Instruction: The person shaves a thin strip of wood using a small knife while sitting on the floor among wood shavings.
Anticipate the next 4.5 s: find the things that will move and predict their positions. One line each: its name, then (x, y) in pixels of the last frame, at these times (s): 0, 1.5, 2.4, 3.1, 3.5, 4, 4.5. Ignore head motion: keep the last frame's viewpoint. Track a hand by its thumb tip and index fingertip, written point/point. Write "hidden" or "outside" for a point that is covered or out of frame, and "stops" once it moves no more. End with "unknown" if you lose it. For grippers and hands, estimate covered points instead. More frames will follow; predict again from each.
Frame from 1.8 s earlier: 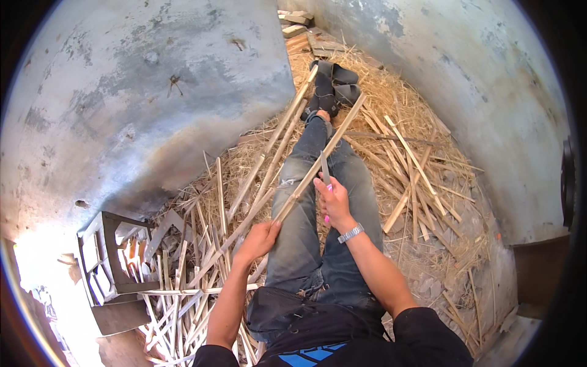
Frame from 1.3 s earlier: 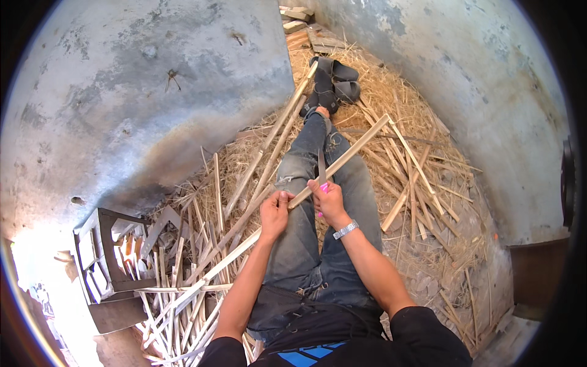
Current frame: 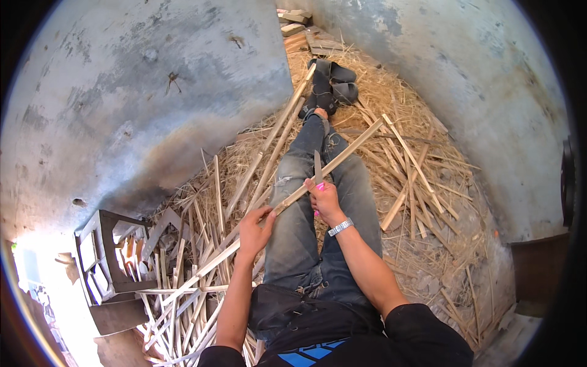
long thin wood strip: (274, 212) (272, 224) (275, 220) (267, 231) (260, 239) (261, 241) (254, 257)
small knife with pink handle: (319, 180) (321, 179) (298, 197) (306, 194) (303, 197) (300, 196) (296, 197)
left hand: (269, 213)/(267, 209) (272, 234)/(267, 228) (277, 226)/(273, 222) (269, 240)/(262, 232) (261, 249)/(254, 239) (255, 262)/(249, 254) (245, 277)/(239, 270)
right hand: (307, 179)/(310, 188) (324, 174)/(328, 191) (305, 195)/(312, 209) (307, 198)/(317, 203) (303, 196)/(320, 197) (298, 194)/(314, 204) (300, 196)/(317, 201)

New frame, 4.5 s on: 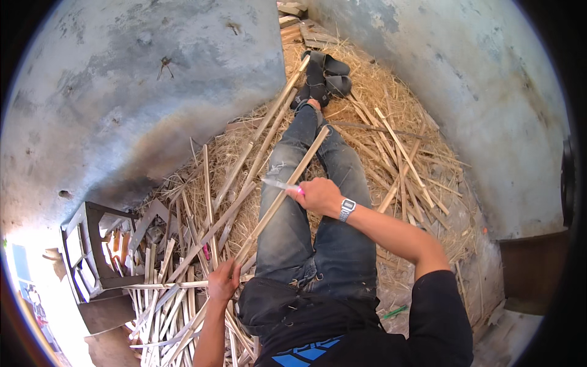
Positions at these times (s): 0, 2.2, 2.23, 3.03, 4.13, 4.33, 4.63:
long thin wood strip: (246, 249) (248, 244) (247, 245) (248, 249) (254, 239) (250, 239) (249, 254)
small knife with pink handle: (290, 187) (326, 138) (327, 139) (292, 185) (287, 193) (285, 189) (337, 136)
left hand: (236, 269)/(230, 262) (243, 262)/(244, 249) (242, 263)/(243, 251) (240, 270)/(241, 262) (253, 250)/(251, 242) (250, 250)/(250, 244) (243, 268)/(242, 265)
right hand: (294, 186)/(311, 191) (317, 147)/(328, 160) (323, 140)/(333, 156) (292, 185)/(308, 189) (284, 197)/(303, 199) (282, 195)/(303, 193) (339, 134)/(344, 151)

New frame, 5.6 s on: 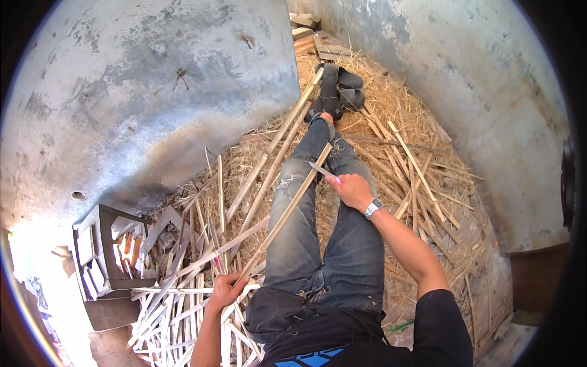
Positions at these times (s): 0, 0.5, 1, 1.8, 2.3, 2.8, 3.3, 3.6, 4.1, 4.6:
long thin wood strip: (251, 264) (249, 265) (244, 270) (247, 264) (248, 261) (258, 250) (265, 240) (266, 240) (272, 241) (277, 244)
small knife with pink handle: (331, 176) (332, 159) (363, 147) (324, 185) (358, 151) (343, 154) (307, 190) (300, 192) (309, 198) (310, 221)
left hand: (247, 279)/(246, 280) (245, 280)/(244, 282) (240, 285)/(238, 290) (239, 280)/(240, 268) (239, 277)/(239, 265) (249, 267)/(249, 256) (262, 252)/(263, 241) (267, 245)/(270, 237) (272, 245)/(274, 237) (278, 248)/(282, 240)
right hand: (327, 178)/(341, 188) (328, 162)/(341, 177) (359, 138)/(367, 161) (321, 186)/(335, 195) (359, 145)/(361, 167) (346, 155)/(344, 158) (310, 190)/(302, 177) (306, 198)/(300, 185) (310, 199)/(317, 205) (310, 215)/(317, 229)

